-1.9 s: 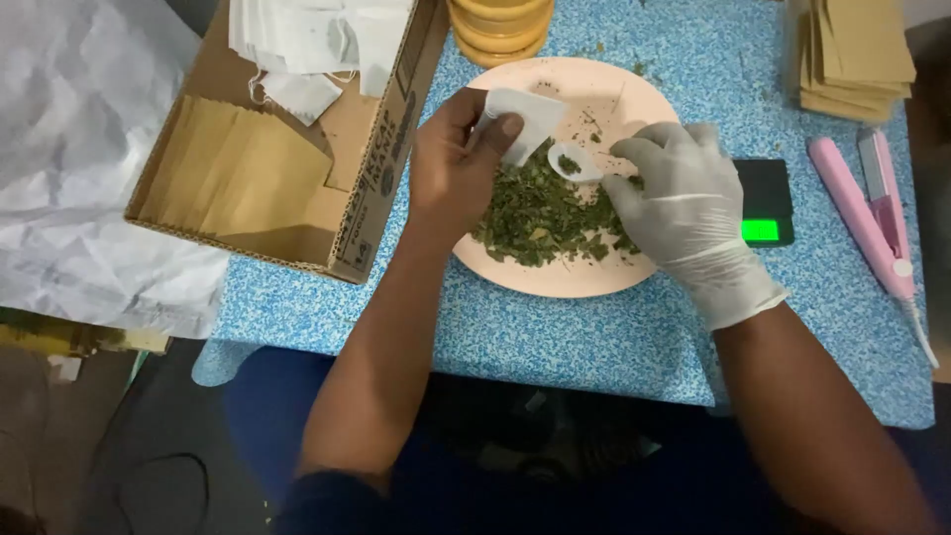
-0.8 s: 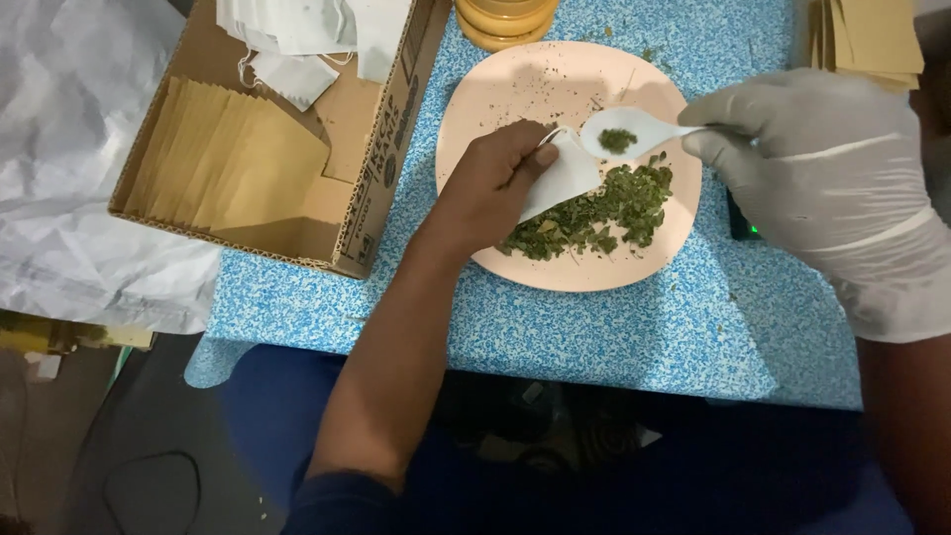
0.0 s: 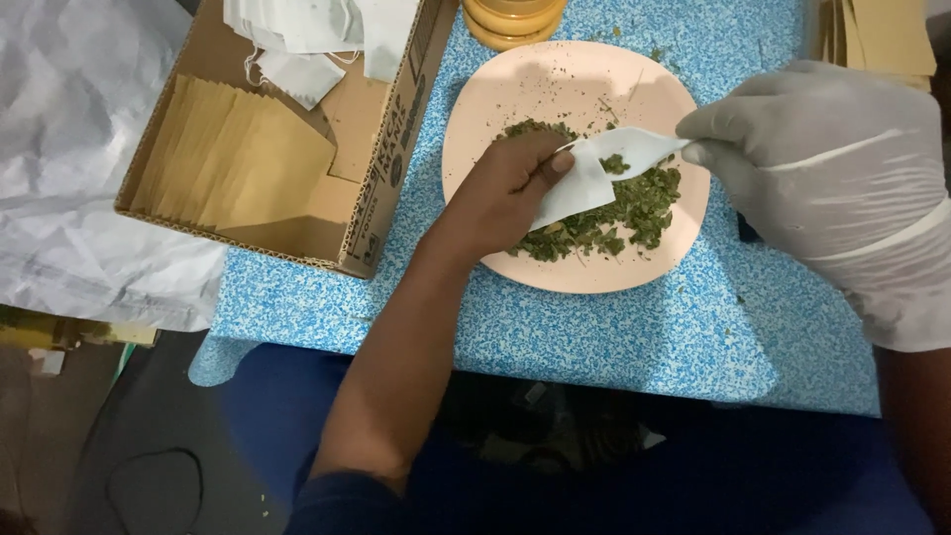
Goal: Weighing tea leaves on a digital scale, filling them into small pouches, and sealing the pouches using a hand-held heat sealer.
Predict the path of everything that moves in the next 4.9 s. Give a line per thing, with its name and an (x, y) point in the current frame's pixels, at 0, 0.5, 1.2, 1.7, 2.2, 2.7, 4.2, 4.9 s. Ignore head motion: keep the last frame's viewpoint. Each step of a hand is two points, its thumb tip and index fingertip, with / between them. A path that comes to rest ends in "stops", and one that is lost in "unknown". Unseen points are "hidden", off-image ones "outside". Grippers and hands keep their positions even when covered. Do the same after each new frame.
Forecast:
white tea pouch: (575, 183) (576, 183) (569, 162) (536, 116) (591, 129) (654, 159) (814, 196) (796, 124)
white plastic spoon: (639, 149) (641, 148) (652, 130) (605, 149) hidden hidden hidden (715, 187)
left hand: (568, 152)/(547, 185) (569, 152)/(553, 185) (550, 137)/(542, 165) (504, 97)/(531, 109) (552, 113)/(571, 80) (606, 151)/(612, 117) (806, 192)/(784, 208) (785, 123)/(771, 120)
right hand: (687, 139)/(690, 124) (689, 132)/(692, 126) (698, 136)/(694, 120) (628, 163)/(642, 155) (606, 144)/(610, 132) (660, 177)/(666, 165) (819, 221)/(812, 194) (834, 188)/(806, 151)

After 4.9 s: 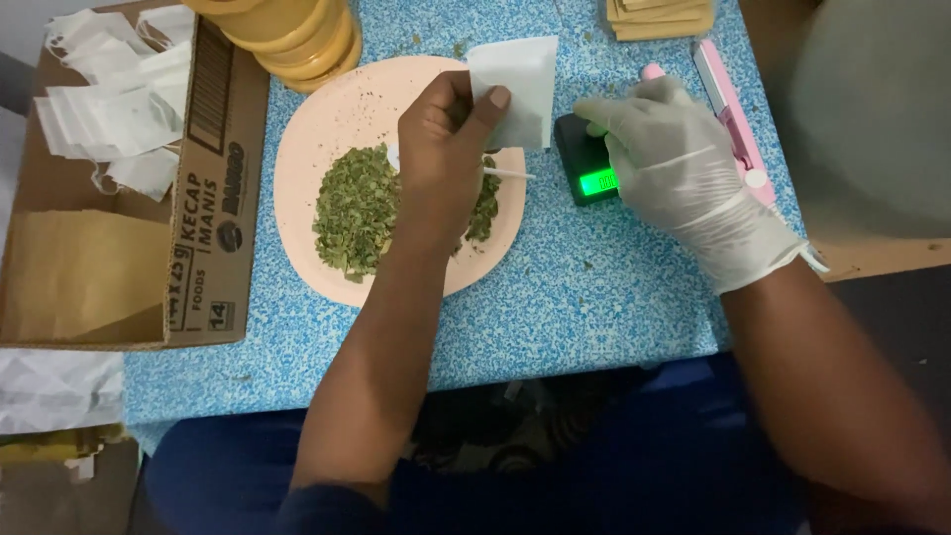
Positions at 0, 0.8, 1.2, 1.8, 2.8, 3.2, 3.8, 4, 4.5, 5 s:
white tea pouch: (516, 91) (505, 97) (510, 103) (519, 114) (533, 119) (564, 120) (603, 100) (598, 105) (590, 119) (593, 120)
left hand: (499, 95)/(497, 93) (489, 100)/(489, 92) (493, 106)/(494, 106) (503, 114)/(501, 120) (518, 122)/(514, 132) (552, 126)/(549, 124) (501, 118)/(489, 91) stops
right hand: (620, 129)/(584, 101) (627, 131)/(584, 100) (625, 123)/(590, 87) (658, 150)/(625, 113) (642, 144)/(625, 96) (592, 153)/(598, 85) (630, 121)/(649, 61) (626, 122)/(644, 60) (626, 127)/(636, 67) (652, 75)/(680, 63)

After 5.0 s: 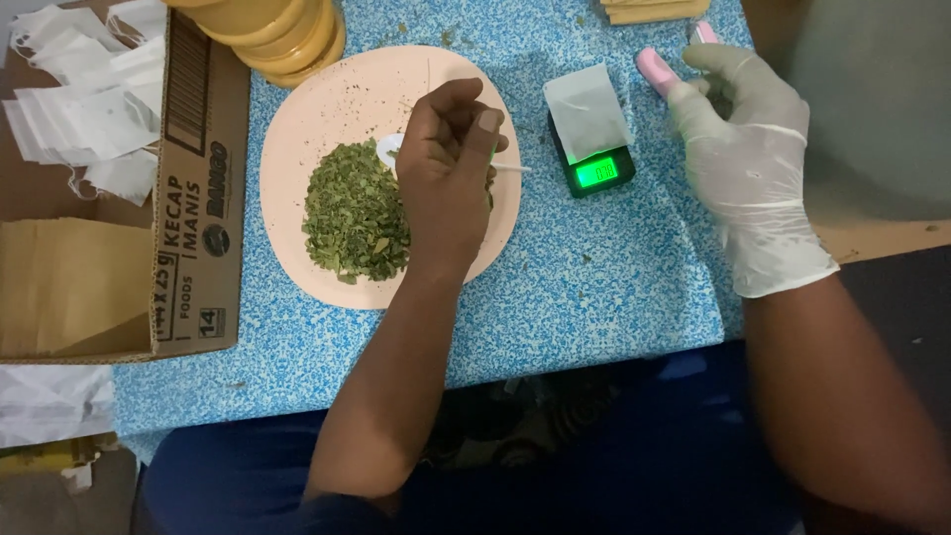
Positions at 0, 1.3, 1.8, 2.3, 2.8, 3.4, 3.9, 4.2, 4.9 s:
white tea pouch: (587, 113) (587, 113) (587, 113) (587, 113) (587, 113) (587, 113) (586, 115) (576, 112) (211, 185)
left hand: (488, 117)/(477, 88) (488, 119)/(478, 89) (488, 118)/(478, 90) (488, 119)/(478, 91) (487, 119)/(477, 92) (484, 120)/(474, 89) (482, 121)/(474, 90) (469, 118)/(461, 88) (224, 177)/(236, 143)
right hand: (650, 65)/(678, 52) (655, 73)/(673, 69) (656, 72)/(676, 67) (656, 71)/(674, 71) (653, 72)/(676, 70) (646, 61)/(636, 37) (592, 64)/(595, 39) (612, 48)/(591, 12) (291, 117)/(259, 59)

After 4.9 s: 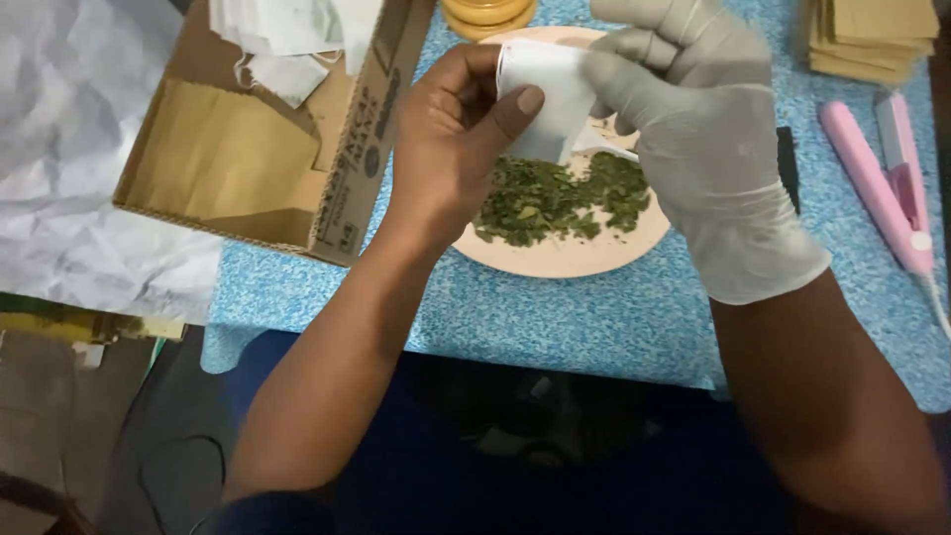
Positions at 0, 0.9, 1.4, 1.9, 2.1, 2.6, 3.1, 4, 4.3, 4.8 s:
white tea pouch: (544, 98) (487, 148) (490, 154) (491, 155) (491, 154) (491, 155) (491, 155) (500, 160) (512, 171) (513, 175)
white plastic spoon: (597, 144) (586, 134) (604, 145) (605, 150) (605, 150) (612, 147) (593, 160) (605, 143) (600, 132) (579, 129)
left hand: (529, 96)/(530, 69) (474, 129)/(482, 137) (475, 136)/(482, 132) (479, 136)/(487, 133) (477, 136)/(487, 137) (476, 137)/(487, 134) (477, 134)/(485, 137) (489, 140)/(496, 142) (500, 152)/(508, 147) (503, 154)/(515, 157)
right hand: (589, 60)/outside (597, 134)/(617, 136) (628, 137)/(638, 141) (629, 151)/(642, 147) (633, 149)/(641, 144) (638, 139)/(652, 145) (616, 155)/(622, 155) (629, 146)/(625, 139) (631, 128)/(637, 115) (609, 119)/(622, 111)

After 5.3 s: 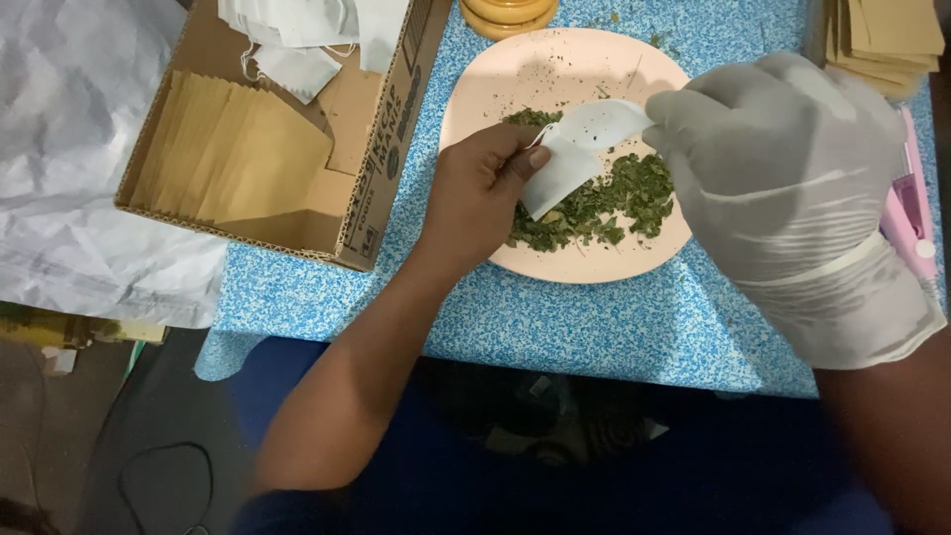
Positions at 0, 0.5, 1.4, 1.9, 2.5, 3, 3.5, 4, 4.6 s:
white tea pouch: (560, 174) (554, 155) (580, 167) (585, 163) (591, 171) (594, 163) (605, 158) (587, 172) (585, 174)
white plastic spoon: (615, 122) (616, 141) (605, 124) stops
left hand: (538, 150)/(552, 141) (532, 141)/(538, 134) (551, 134)/(556, 123) (549, 134)/(550, 128) (571, 162)/(549, 106) (586, 174)/(565, 113) (564, 153)/(564, 140) (571, 162)/(555, 158) (576, 163)/(550, 98)
right hand: (672, 105)/(670, 112) (636, 143)/(651, 142) (589, 177)/(597, 159) (596, 169)/(608, 156) (610, 168)/(625, 133) (603, 172)/(631, 126) (615, 166)/(638, 120) (598, 175)/(623, 123) (589, 181)/(625, 111)

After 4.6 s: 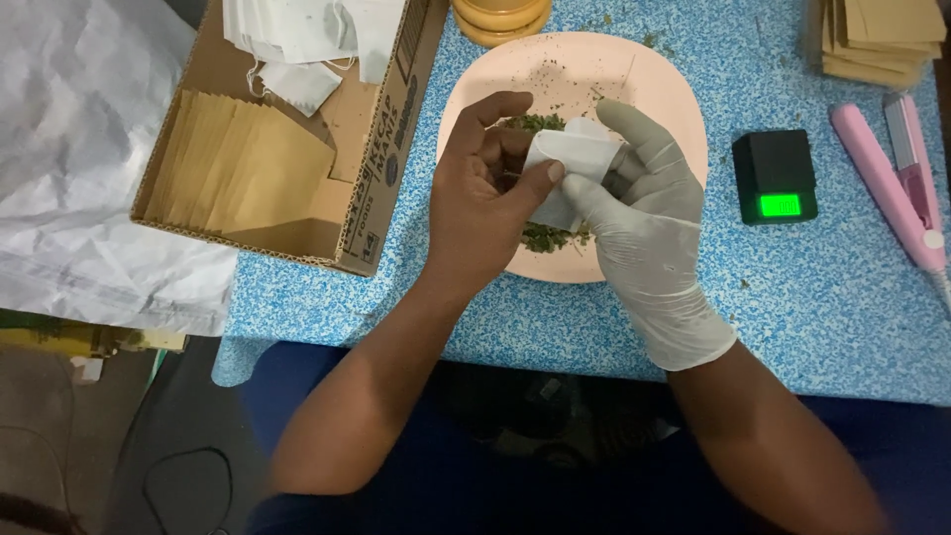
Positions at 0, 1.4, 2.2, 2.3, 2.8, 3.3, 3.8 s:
white tea pouch: (566, 175) (757, 147) (747, 138) (746, 138) (747, 140) (760, 148) (768, 150)
left hand: (556, 165)/(527, 103) (741, 123)/(737, 70) (730, 118)/(722, 66) (730, 118)/(720, 63) (729, 121)/(718, 68) (744, 130)/(730, 76) (758, 137)/(744, 82)
right hand: (571, 182)/(603, 112) (851, 154)/(820, 116) (847, 158)/(812, 121) (846, 156)/(813, 121) (845, 155)/(813, 121) (804, 186)/(840, 119) (792, 186)/(835, 121)

